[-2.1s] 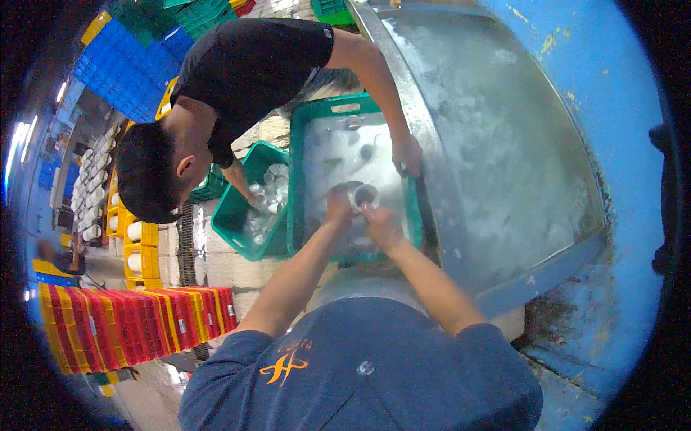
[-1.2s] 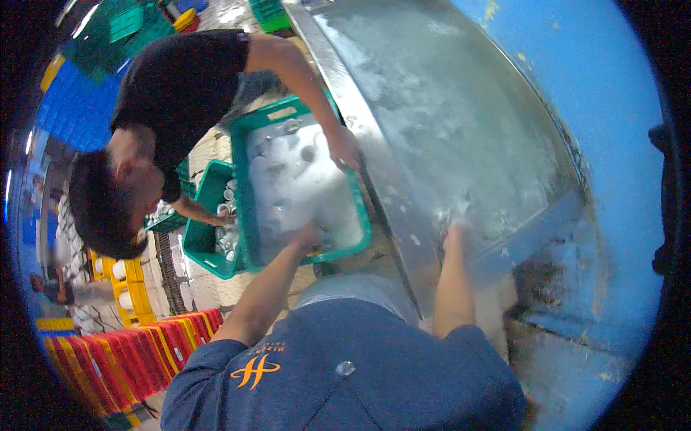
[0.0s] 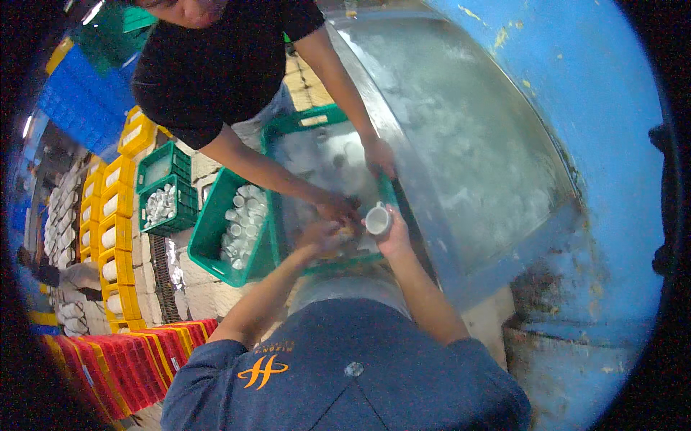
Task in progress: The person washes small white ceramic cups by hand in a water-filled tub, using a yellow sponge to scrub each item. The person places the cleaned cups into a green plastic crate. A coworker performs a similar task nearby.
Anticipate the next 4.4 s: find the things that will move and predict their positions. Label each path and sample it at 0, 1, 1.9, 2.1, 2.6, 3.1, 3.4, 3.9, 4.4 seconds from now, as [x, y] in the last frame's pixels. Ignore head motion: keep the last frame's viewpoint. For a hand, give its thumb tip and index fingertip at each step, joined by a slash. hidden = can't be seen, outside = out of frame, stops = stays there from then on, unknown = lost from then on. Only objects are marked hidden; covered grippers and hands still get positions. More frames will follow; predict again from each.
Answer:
yellow sponge: [344, 232] [365, 218] [348, 234] [328, 226] [337, 208] [322, 209] [352, 231] [334, 216] [329, 229]
small white ceramic cup: [378, 221] [365, 206] [358, 231] [356, 228] [346, 210] [339, 208] [401, 196] [477, 228] hidden
left hand: [346, 240]/[347, 236] [367, 222]/[368, 217] [353, 224]/[356, 218] [341, 227]/[337, 219] [343, 205]/[342, 196] [327, 201]/[334, 197] [354, 238]/[353, 231] [339, 226]/[335, 212] [334, 214]/[330, 207]
right hand: [390, 205]/[379, 206] [362, 190]/[356, 195] [368, 227]/[360, 225] [364, 239]/[357, 228] [348, 222]/[344, 218] [349, 224]/[342, 218] [404, 213]/[404, 209] [469, 227]/[471, 223] [463, 227]/[474, 219]

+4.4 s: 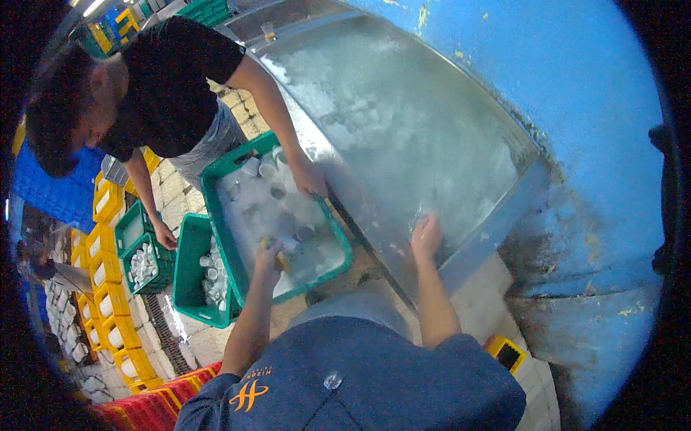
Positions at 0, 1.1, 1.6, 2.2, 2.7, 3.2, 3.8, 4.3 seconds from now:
yellow sponge: [281, 259] [296, 236] [284, 256] [294, 245] [293, 240] [282, 245] [287, 230] [272, 233]
small white ceramic cup: hidden [306, 235] [310, 235] [307, 237] [305, 236] [289, 246] [294, 242] [285, 236]
left hand: [281, 244]/[278, 237] [300, 246]/[291, 233] [288, 253]/[287, 248] [302, 247]/[299, 246] [296, 249]/[297, 242] [283, 234]/[285, 232] [290, 242]/[290, 232] [269, 230]/[277, 225]
right hand: [417, 222]/[427, 211] [311, 218]/[304, 221] [314, 215]/[310, 220] [296, 221]/[296, 227] [299, 213]/[296, 230] [300, 250]/[293, 242] [296, 248]/[293, 245] [295, 247]/[287, 243]

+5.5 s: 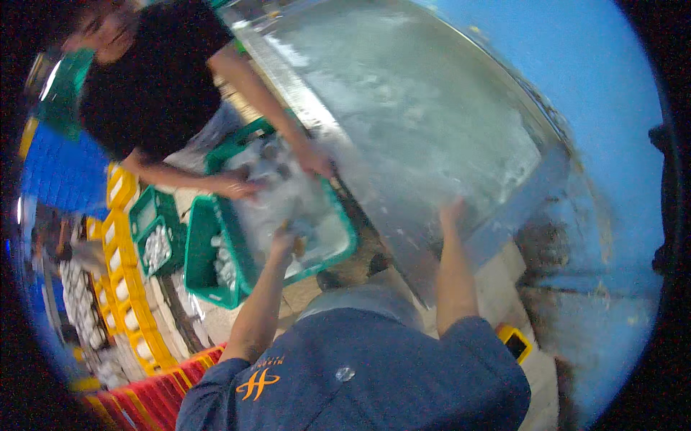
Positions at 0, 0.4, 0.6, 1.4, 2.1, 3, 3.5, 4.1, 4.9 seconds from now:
yellow sponge: [296, 244] [289, 236] [286, 224] [310, 237] [295, 235] [288, 224] [278, 209] [301, 212] [282, 220]
small white ceramic cup: hidden [299, 225] [316, 219] [303, 217] [307, 226] [304, 222] [288, 214] [371, 181] hidden
left hand: [302, 230]/[299, 222] [298, 229]/[297, 220] [292, 237]/[288, 220] [301, 230]/[303, 221] [305, 249]/[303, 235] [288, 236]/[289, 228] [281, 198]/[291, 195] [301, 219]/[298, 215] [292, 225]/[290, 213]
right hand: [447, 201]/[462, 194] [315, 220]/[318, 210] [326, 203]/[316, 207] [302, 192]/[302, 199] [302, 211]/[300, 228] [305, 234]/[305, 228] [298, 227]/[291, 220] [370, 201]/[369, 195] [438, 214]/[442, 201]

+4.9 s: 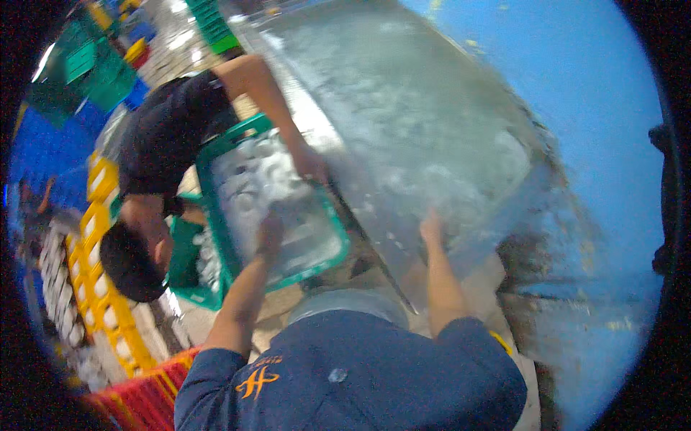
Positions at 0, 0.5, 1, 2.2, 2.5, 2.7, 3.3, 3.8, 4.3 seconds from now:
yellow sponge: [272, 221] [294, 239] [280, 236] [294, 226] [300, 252] [287, 244] [290, 231] [292, 219] hidden
small white ceramic cup: hidden [301, 214] [308, 215] [304, 219] [304, 233] [316, 229] [315, 215] [303, 215] [307, 243]
left hand: [282, 226]/[281, 214] [291, 223]/[297, 218] [287, 241]/[288, 230] [303, 231]/[303, 224] [297, 235]/[300, 226] [293, 238]/[286, 222] [310, 229]/[306, 222] [301, 229]/[300, 220] [299, 234]/[298, 224]
right hand: [427, 221]/[431, 209] [310, 215]/[312, 206] [317, 201]/[311, 204] [306, 207]/[304, 217] [306, 208]/[300, 216] [320, 207]/[314, 217] [315, 194]/[308, 205] [299, 204]/[298, 214] [309, 242]/[303, 239]

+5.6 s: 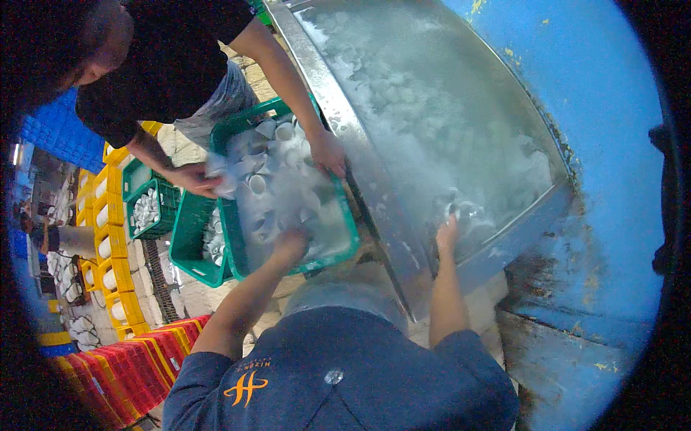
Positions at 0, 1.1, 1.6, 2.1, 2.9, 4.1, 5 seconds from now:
yellow sponge: hidden [290, 238] [317, 217] [311, 215] hidden hidden hidden
small white ceramic cup: hidden [332, 213] [321, 214] [324, 208] [307, 223] hidden hidden
left hand: [309, 239]/[304, 237] [296, 244]/[298, 228] [320, 223]/[319, 216] [317, 226]/[316, 213] [306, 224]/[306, 212] [304, 224]/[303, 215] [311, 201]/[315, 197]
right hand: [444, 219]/[452, 210] [349, 197]/[328, 205] [320, 193]/[315, 205] [319, 186]/[314, 203] [303, 231]/[300, 228] [436, 223]/[444, 213] [317, 215]/[316, 201]

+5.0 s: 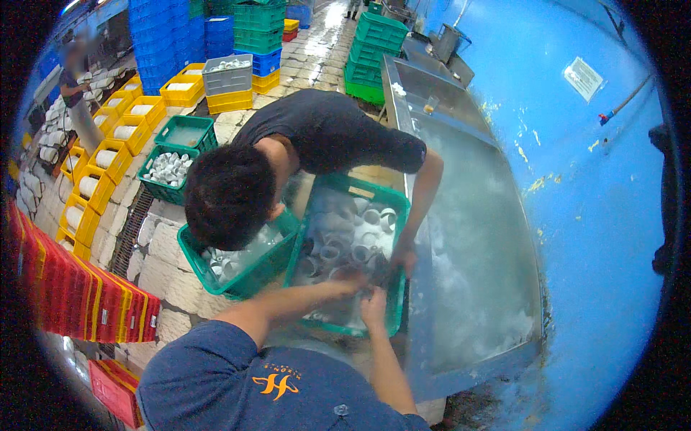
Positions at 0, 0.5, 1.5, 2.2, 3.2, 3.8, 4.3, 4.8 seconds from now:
yellow sponge: hidden hidden [362, 282] [355, 298] [364, 306] [357, 283] [348, 295] [364, 279]
small white ceramic cup: [377, 272] [373, 279] [365, 295] [371, 294] [367, 298] [369, 304] [371, 306] [361, 289]
left hand: [367, 281]/[366, 279] [334, 313]/[337, 308] [352, 297]/[355, 284] [347, 290]/[348, 284] [358, 312]/[368, 303] [366, 296]/[368, 291] [356, 300]/[358, 298] [361, 287]/[365, 280]
right hand: [365, 294]/[372, 283] [364, 296]/[368, 288] [373, 285]/[367, 284] [385, 288]/[376, 282] [379, 281]/[363, 291] [379, 301]/[373, 297] [371, 310]/[371, 308] [359, 299]/[357, 294]

